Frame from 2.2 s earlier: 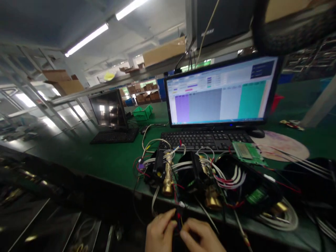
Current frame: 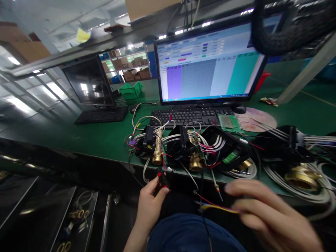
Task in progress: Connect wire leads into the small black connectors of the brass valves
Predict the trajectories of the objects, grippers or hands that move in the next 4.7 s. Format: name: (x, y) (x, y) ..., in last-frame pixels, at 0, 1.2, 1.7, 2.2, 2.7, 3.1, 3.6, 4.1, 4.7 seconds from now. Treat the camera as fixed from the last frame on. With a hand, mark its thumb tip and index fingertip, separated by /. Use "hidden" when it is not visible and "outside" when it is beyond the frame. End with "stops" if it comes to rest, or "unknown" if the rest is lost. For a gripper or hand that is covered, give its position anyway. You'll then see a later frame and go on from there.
black cable with yellow, red and blue leads: hidden (179, 192) (178, 192) (181, 186) stops
left hand: (167, 186)/(165, 175) (170, 179)/(169, 178) (174, 182)/(170, 180) (176, 185)/(174, 176) (176, 185)/(173, 176) (173, 182)/(172, 175) (171, 181)/(174, 185) (169, 182)/(173, 190) (169, 178)/(172, 175)

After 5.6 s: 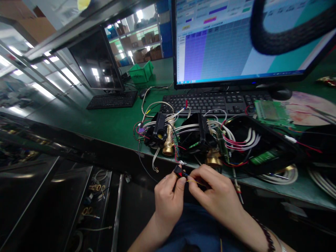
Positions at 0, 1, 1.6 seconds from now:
small black connector with red tabs: (180, 172) (183, 179) (190, 182)
left hand: (180, 177)/(185, 172) (180, 180)/(182, 169) (151, 158)/(156, 159)
right hand: (191, 177)/(191, 184) (192, 181)/(188, 186) (208, 138)/(205, 139)

